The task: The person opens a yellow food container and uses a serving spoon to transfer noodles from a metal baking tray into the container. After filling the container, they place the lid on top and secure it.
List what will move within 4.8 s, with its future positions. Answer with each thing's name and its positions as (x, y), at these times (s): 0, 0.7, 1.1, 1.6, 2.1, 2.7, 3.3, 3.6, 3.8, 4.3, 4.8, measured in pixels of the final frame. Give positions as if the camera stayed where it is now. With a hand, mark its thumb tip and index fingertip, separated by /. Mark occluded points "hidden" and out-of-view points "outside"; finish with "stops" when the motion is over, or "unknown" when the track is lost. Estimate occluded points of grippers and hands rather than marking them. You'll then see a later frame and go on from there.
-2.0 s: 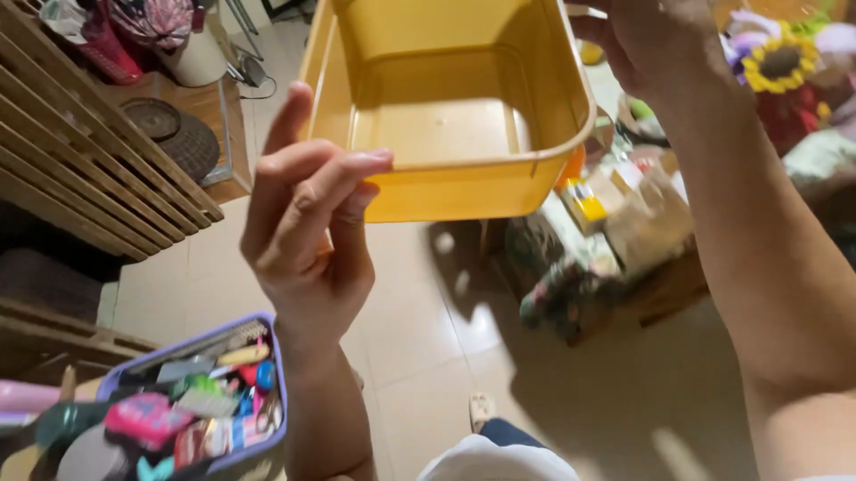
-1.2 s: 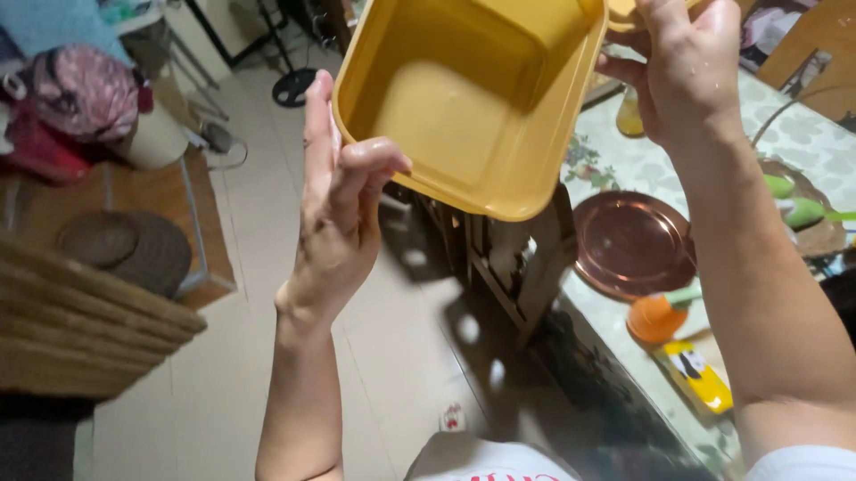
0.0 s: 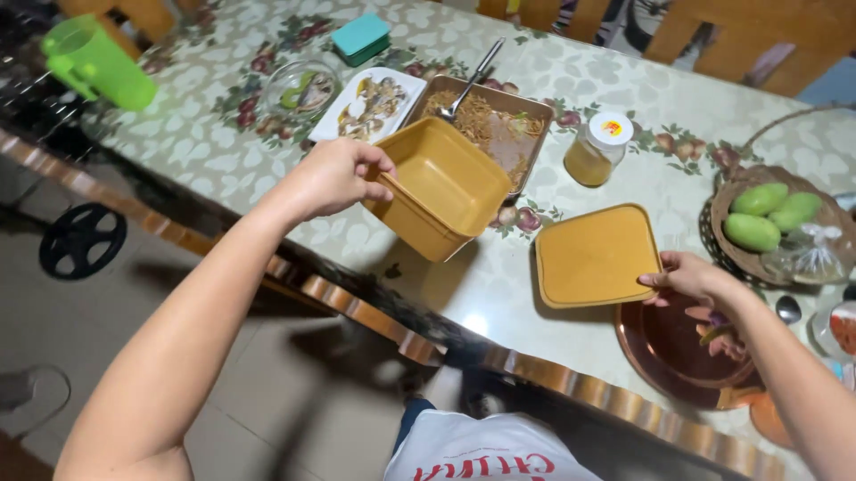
yellow food container: (437, 187) (387, 178) (401, 173) (431, 181) (407, 171) stops
yellow container lid: (597, 255) (542, 222) (541, 246) (501, 183) stops
metal baking tray of noodles: (484, 128) (484, 128) (484, 128) (484, 128) (484, 128) (488, 108) (465, 84) (451, 126) (442, 145) (447, 143) (437, 107)
metal serving spoon: (472, 80) (472, 80) (472, 80) (472, 80) (472, 80) (472, 80) (472, 80) (472, 80) outside (411, 9) (486, 91)
left hand: (390, 198)/(391, 180) (369, 211)/(370, 203) (382, 221)/(380, 218) (409, 235)/(411, 232) (446, 124)/(448, 142) (451, 134)/(454, 144) (419, 117)/(426, 124) (391, 138)/(402, 141) (377, 150)/(389, 154) (378, 150)/(389, 154) (383, 132)/(390, 135)
right hand: (642, 278)/(644, 273) (598, 253)/(597, 252) (601, 272)/(610, 274) (542, 187)/(552, 184) (492, 172)/(500, 176) (500, 170)/(505, 174) (503, 92)/(506, 87) (488, 39)/(482, 20) (493, 47)/(483, 32) (489, 40)/(486, 38) (504, 120)/(514, 109)

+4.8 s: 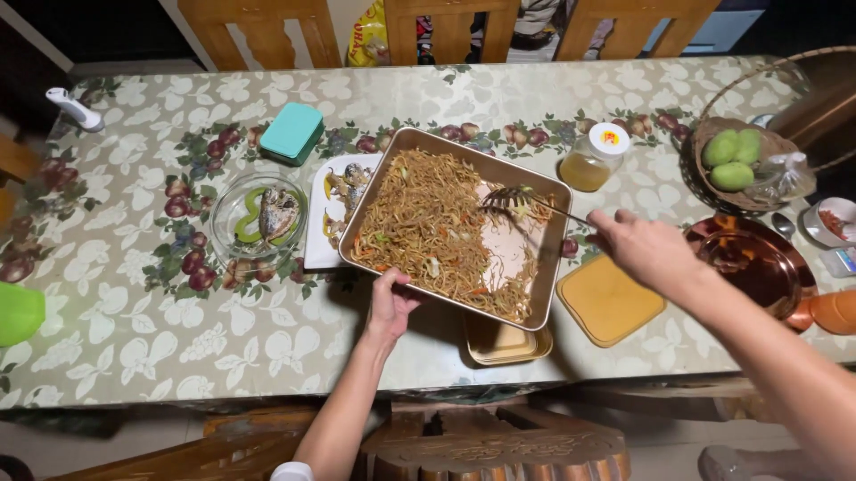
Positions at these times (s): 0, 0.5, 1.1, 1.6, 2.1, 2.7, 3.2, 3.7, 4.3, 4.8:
metal baking tray of noodles: (457, 227) (472, 221) (465, 224) (470, 230) (457, 225) (441, 228) (441, 227) (445, 238) (401, 241) (395, 257)
metal serving spoon: (555, 211) (520, 187) (506, 227) (506, 269) (497, 272) (504, 280) (501, 276) (511, 275) (529, 285) (554, 304)
left hand: (406, 280)/(406, 275) (419, 275)/(421, 268) (422, 271)/(422, 269) (423, 270)/(424, 268) (404, 264)/(406, 262) (389, 265)/(385, 261) (387, 272)/(390, 266) (394, 283)/(397, 275) (364, 300)/(366, 291) (360, 317)/(357, 314)
right hand: (597, 239)/(597, 222) (555, 235)/(544, 208) (543, 277)/(529, 249) (533, 298)/(521, 281) (525, 291)/(511, 275) (536, 300)/(521, 287) (542, 286)/(524, 280) (544, 290)/(533, 279) (563, 304)/(555, 292) (597, 333)/(577, 314)

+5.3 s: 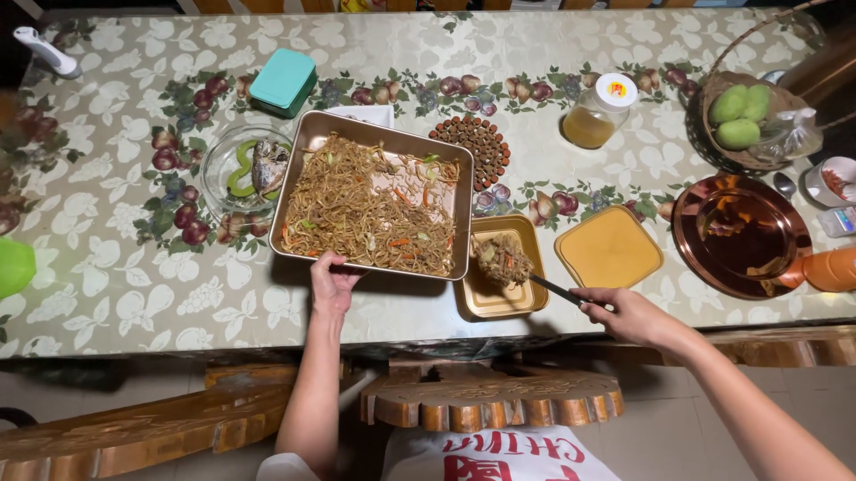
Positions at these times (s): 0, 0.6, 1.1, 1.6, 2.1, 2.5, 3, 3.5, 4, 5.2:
metal baking tray of noodles: (373, 195) (385, 190) (383, 188) (410, 191) (415, 173) (442, 192) (435, 191) (429, 202) (424, 201) (381, 204)
metal serving spoon: (551, 286) (547, 293) (563, 282) (504, 202) (501, 251) (491, 258) (504, 253) (516, 236) (514, 237) (552, 283)
left hand: (343, 259)/(342, 252) (349, 256)/(349, 248) (348, 256)/(344, 256) (366, 249)/(369, 242) (382, 226)/(382, 222) (398, 233)/(400, 228) (387, 240)/(393, 232) (376, 255)/(382, 246) (373, 256)/(379, 248) (345, 265)/(346, 258)
right hand: (586, 307)/(577, 294) (586, 329)/(571, 309) (611, 321)/(590, 296) (533, 242)/(522, 221) (530, 270)/(519, 257) (526, 263)/(512, 261) (536, 265)/(519, 255) (548, 251)/(533, 236) (544, 252)/(531, 238) (579, 302)/(572, 291)

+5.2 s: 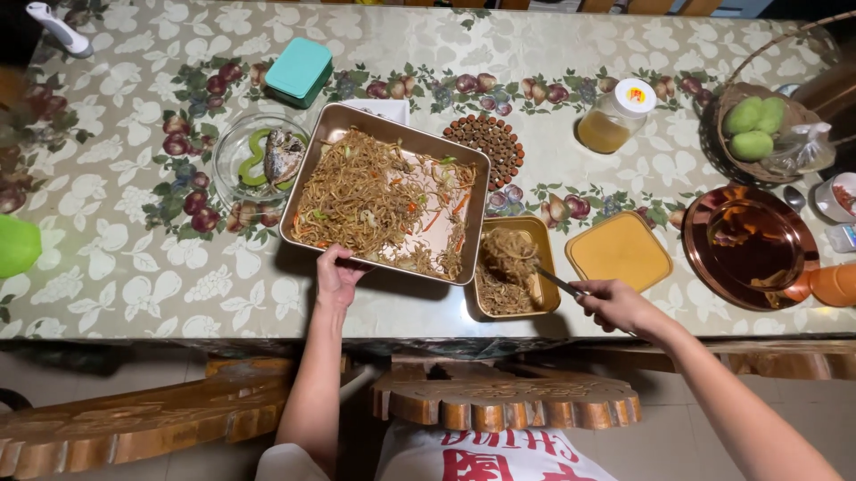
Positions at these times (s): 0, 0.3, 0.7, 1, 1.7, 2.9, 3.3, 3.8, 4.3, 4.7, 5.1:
metal baking tray of noodles: (387, 194) (390, 194) (391, 188) (391, 185) (431, 203) (454, 205) (448, 203) (433, 200) (426, 199) (411, 199) (404, 198)
metal serving spoon: (555, 279) (541, 268) (548, 278) (563, 282) (471, 167) (477, 195) (491, 221) (524, 235) (560, 225) (575, 231) (576, 252)
left hand: (348, 254)/(349, 247) (350, 256)/(352, 247) (350, 251)/(352, 242) (351, 248)/(353, 239) (375, 254)/(381, 246) (393, 251)/(398, 244) (387, 248)/(393, 241) (377, 252)/(385, 243) (373, 256)/(369, 255) (361, 257)/(358, 256) (357, 259)/(354, 259)
right hand: (582, 299)/(575, 288) (570, 301)/(559, 282) (578, 318)/(568, 297) (590, 325)/(582, 299) (504, 218)/(495, 188) (503, 219)/(490, 204) (508, 227)/(495, 216) (551, 240)/(533, 232) (589, 235)/(565, 218) (605, 244)/(584, 225) (606, 267)/(585, 251)

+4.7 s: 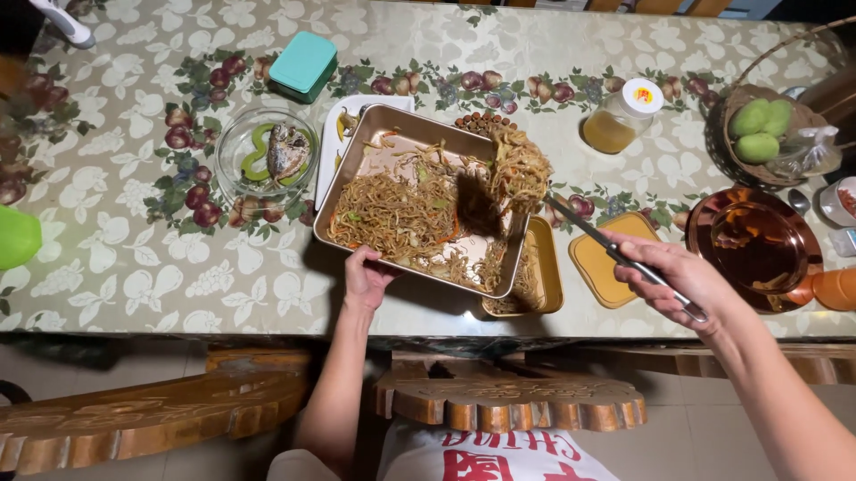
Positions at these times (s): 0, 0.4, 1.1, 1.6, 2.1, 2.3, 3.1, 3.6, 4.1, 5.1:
metal baking tray of noodles: (424, 200) (417, 200) (378, 204) (390, 207) (392, 203) (392, 204) (413, 204) (450, 209) (448, 187) (474, 207)
metal serving spoon: (593, 235) (593, 255) (572, 302) (569, 306) (564, 315) (567, 312) (557, 248) (500, 169) (511, 248) (541, 282)
left hand: (374, 258)/(371, 257) (370, 260)/(366, 260) (338, 269)/(341, 259) (346, 272)/(349, 261) (350, 272)/(344, 272) (349, 273)/(344, 274) (367, 268)/(362, 268) (388, 263)/(394, 254) (404, 239)/(408, 233) (412, 247)/(419, 240)
right hand: (624, 249)/(601, 229) (625, 271)/(601, 254) (598, 314)/(585, 304) (603, 337)/(592, 320) (606, 352)/(588, 330) (607, 346)/(588, 323) (598, 288)/(576, 261) (542, 217)/(526, 184) (551, 277)/(537, 263) (568, 280)/(546, 277)

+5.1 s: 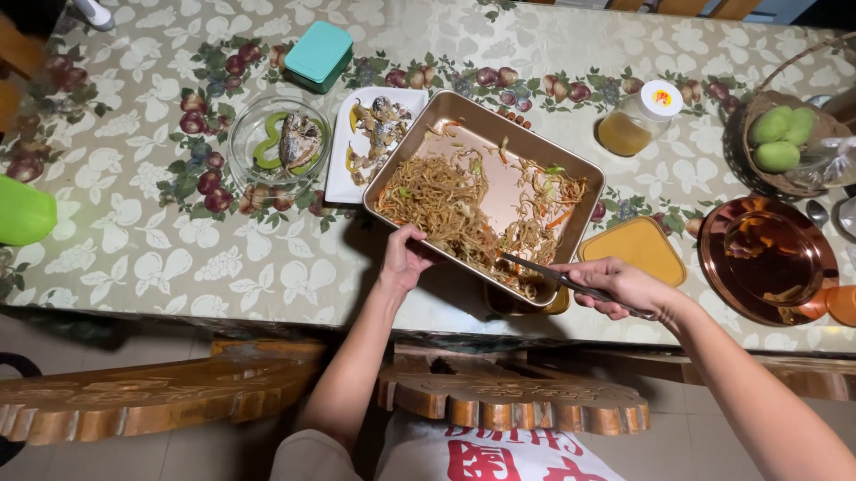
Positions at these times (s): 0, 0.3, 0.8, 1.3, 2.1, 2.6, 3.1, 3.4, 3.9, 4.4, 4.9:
metal baking tray of noodles: (484, 198) (478, 195) (466, 193) (424, 186) (389, 209) (392, 207) (394, 207) (420, 203) (472, 204) (461, 196) (479, 199)
metal serving spoon: (548, 274) (561, 257) (583, 226) (602, 238) (564, 272) (569, 259) (578, 274) (541, 232) (485, 206) (529, 204) (517, 202)
left hand: (421, 235)/(428, 230) (415, 239)/(422, 231) (404, 245)/(402, 241) (377, 246)/(374, 244) (343, 268)/(346, 260) (345, 268)/(348, 260) (350, 265)/(352, 257) (368, 260)/(372, 250) (400, 245)/(407, 238) (398, 242)/(404, 234) (408, 242)/(413, 234)
right hand: (575, 273)/(554, 270) (594, 261)/(572, 256) (618, 241)/(591, 226) (635, 254)/(608, 237) (588, 294)/(580, 283) (593, 304)/(586, 282) (602, 316)/(597, 293) (565, 271)/(559, 244) (530, 243)/(511, 221) (563, 243)/(550, 225) (570, 224)/(557, 221)

